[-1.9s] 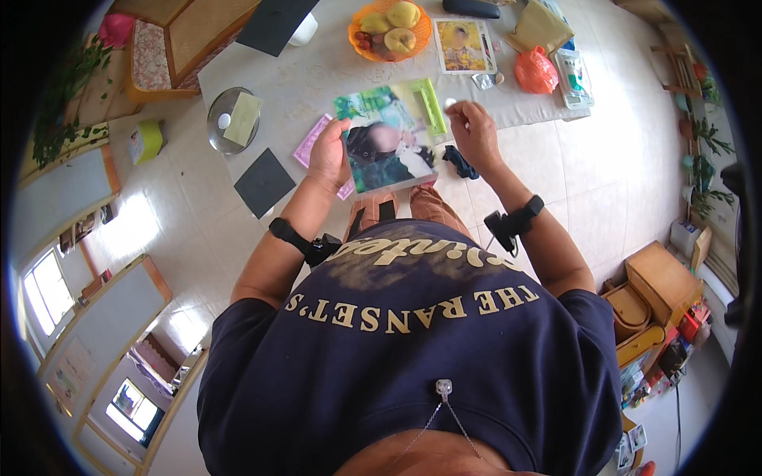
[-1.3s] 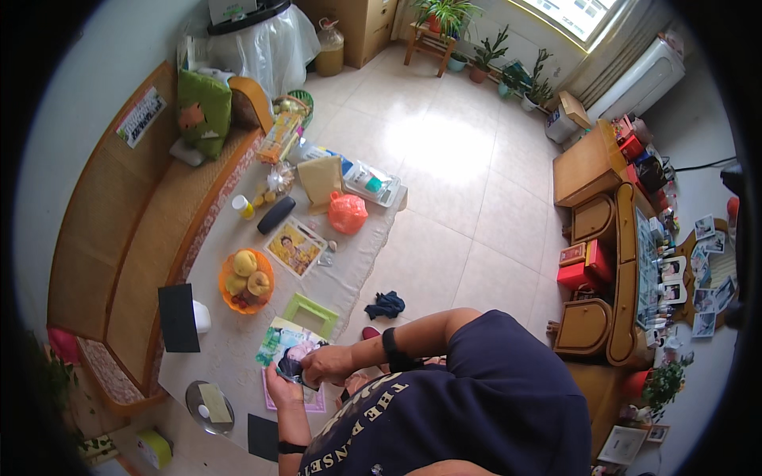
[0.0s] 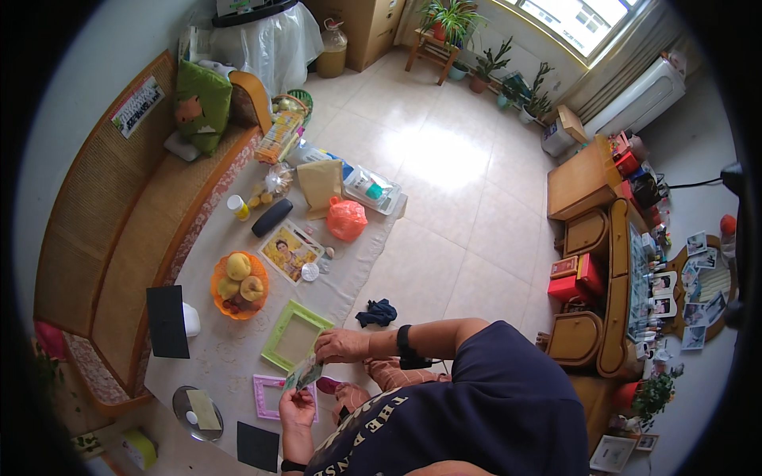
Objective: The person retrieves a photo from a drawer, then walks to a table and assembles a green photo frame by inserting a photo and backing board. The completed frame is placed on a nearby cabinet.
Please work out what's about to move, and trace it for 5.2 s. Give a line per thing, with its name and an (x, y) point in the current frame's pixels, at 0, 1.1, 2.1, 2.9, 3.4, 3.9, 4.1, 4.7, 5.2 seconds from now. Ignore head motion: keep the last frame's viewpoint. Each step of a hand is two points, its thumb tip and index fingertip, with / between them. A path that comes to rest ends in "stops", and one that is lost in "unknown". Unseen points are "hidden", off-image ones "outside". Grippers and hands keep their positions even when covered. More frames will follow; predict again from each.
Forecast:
glossy photo with white back: (304, 374) (317, 356) (294, 339) stops
round white wiping pad: (310, 271) (310, 271) (310, 271) (310, 271) (308, 272) (303, 283) (295, 302) (296, 302) (302, 306)
left hand: (292, 387)/(292, 389) (301, 374)/(300, 374) (283, 357)/(271, 357) (279, 365)/(272, 365) (275, 361)/(271, 362) (309, 341)/(301, 323) (313, 336)/(305, 316) stops
right hand: (328, 365)/(318, 361) (337, 329)/(335, 323) (315, 317)/(315, 306) (317, 319)/(316, 305) (313, 281)/(312, 274) (305, 282)/(304, 280) (298, 301)/(298, 299) (302, 301)/(302, 300) (307, 306)/(308, 305)

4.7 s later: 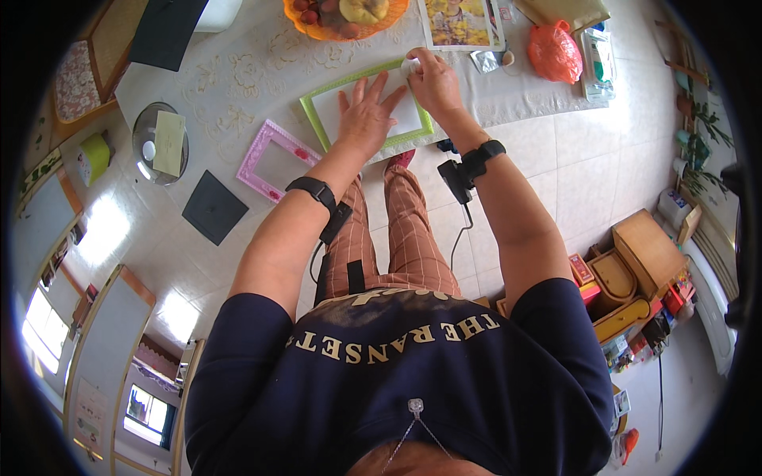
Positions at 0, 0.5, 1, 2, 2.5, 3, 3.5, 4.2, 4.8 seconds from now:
round white wiping pad: (410, 68) (413, 79) (427, 129) (390, 121) (395, 78) (367, 72) (314, 94) (331, 144) (345, 164)
left hand: (392, 119)/(404, 89) (390, 120)/(403, 89) (391, 120)/(403, 89) (380, 122)/(379, 120) (390, 73)/(394, 73) (362, 71)/(362, 70) (306, 93)/(304, 95) (325, 142)/(322, 145) (341, 166)/(338, 167)
right hand: (415, 71)/(415, 69) (415, 82)/(416, 82) (431, 127)/(431, 128) (393, 123)/(390, 112) (381, 133)/(368, 117) stops

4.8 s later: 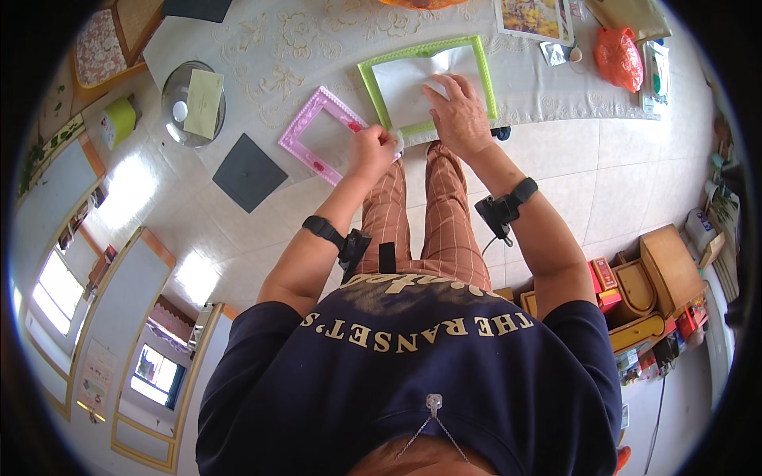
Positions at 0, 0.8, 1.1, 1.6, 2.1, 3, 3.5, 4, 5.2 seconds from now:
round white wiping pad: (396, 139) (404, 162) (416, 146) (454, 135) (490, 127) (327, 94) (270, 95) stops
black backing board: (249, 173) (249, 173) (249, 173) (249, 173) (249, 173) (249, 173) (259, 170) (307, 180) (426, 94)
left hand: (393, 140)/(389, 142) (403, 160)/(405, 153) (383, 140)/(389, 126) (384, 141)/(405, 122) (386, 144)/(405, 120) (292, 181)/(284, 186) (259, 192)/(263, 191) (299, 202)/(296, 192) (381, 126)/(376, 124)
right hand: (439, 109)/(429, 88) (415, 162)/(411, 151) (430, 150)/(423, 141) (446, 135)/(437, 129) (508, 128)/(500, 121) (341, 96)/(342, 83) (353, 113)/(353, 102) (364, 177)/(371, 173) (482, 84)/(485, 65)

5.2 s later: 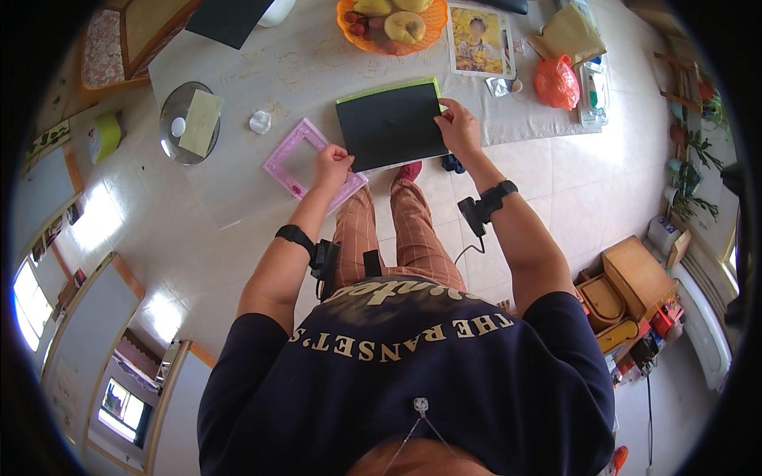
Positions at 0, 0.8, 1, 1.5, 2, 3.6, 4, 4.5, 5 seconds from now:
left hand: (352, 156)/(348, 155) (354, 147)/(350, 150) (355, 147)/(350, 151) (354, 145)/(349, 142) (349, 148)/(345, 144) (358, 140)/(355, 141) (364, 146)/(364, 147) (370, 155)/(383, 158) (369, 155)/(388, 161)
right hand: (438, 118)/(441, 101) (439, 114)/(443, 101) (439, 112)/(444, 99) (440, 115)/(446, 100) (447, 128)/(454, 114) (382, 121)/(380, 92) (363, 103)/(371, 88) (358, 101)/(383, 94) (359, 100)/(385, 96)

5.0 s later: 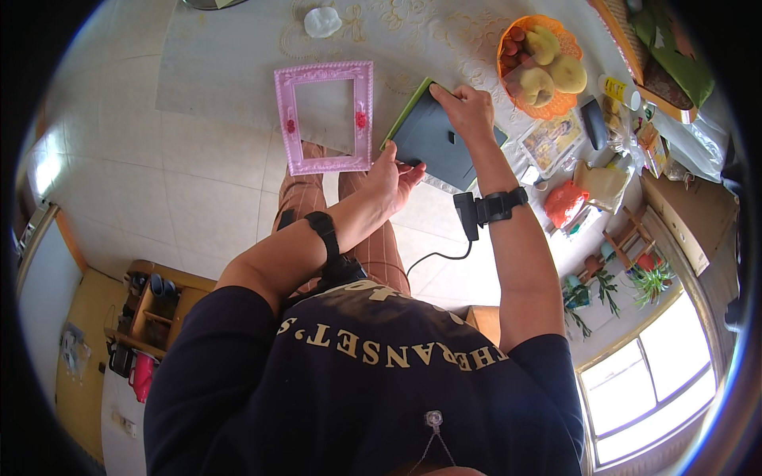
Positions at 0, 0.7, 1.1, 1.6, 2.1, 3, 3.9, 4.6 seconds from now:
left hand: (387, 141)/(401, 161) (386, 145)/(402, 159) (389, 145)/(405, 157) (392, 142)/(408, 155) (397, 138)/(405, 156) (397, 142)/(405, 158) (425, 139)/(447, 108) (424, 138)/(457, 104)
right hand: (432, 91)/(450, 105) (434, 90)/(451, 107) (435, 90)/(456, 107) (434, 90)/(455, 103) (435, 97)/(457, 100) (432, 101)/(459, 87) (452, 137)/(459, 112) (461, 140)/(474, 115)

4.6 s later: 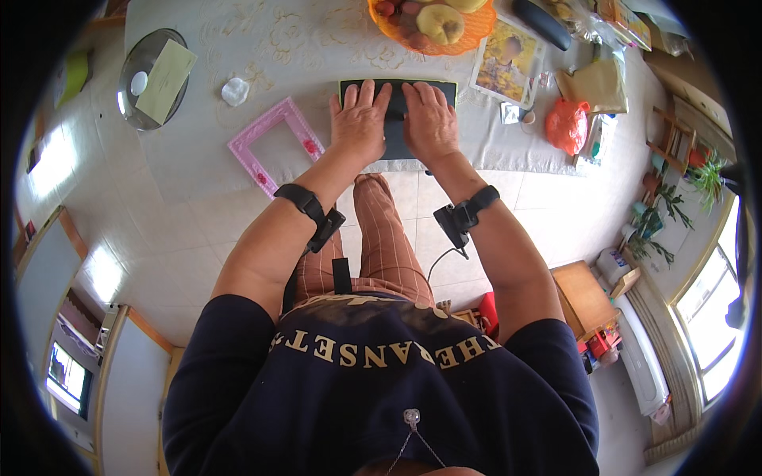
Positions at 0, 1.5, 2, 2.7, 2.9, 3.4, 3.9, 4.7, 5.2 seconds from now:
green photo frame: (396, 119) (396, 119) (396, 119) (396, 119) (396, 119) (396, 119) (397, 120) (481, 279) (459, 402)
black backing board: (396, 119) (396, 119) (396, 119) (396, 119) (396, 119) (396, 119) (396, 118) (479, 269) (459, 392)
left hand: (378, 132)/(387, 85) (385, 146)/(385, 88) (375, 150)/(390, 94) (377, 147)/(390, 94) (384, 146)/(388, 92) (370, 133)/(367, 90) (344, 107)/(335, 95) (419, 276)/(425, 223) (405, 401)/(421, 365)
right hand: (412, 116)/(409, 87) (424, 122)/(437, 88) (424, 144)/(434, 101) (423, 145)/(434, 100) (429, 146)/(434, 103) (442, 139)/(457, 108) (442, 139)/(447, 126) (492, 258)/(496, 239) (478, 352)/(484, 319)

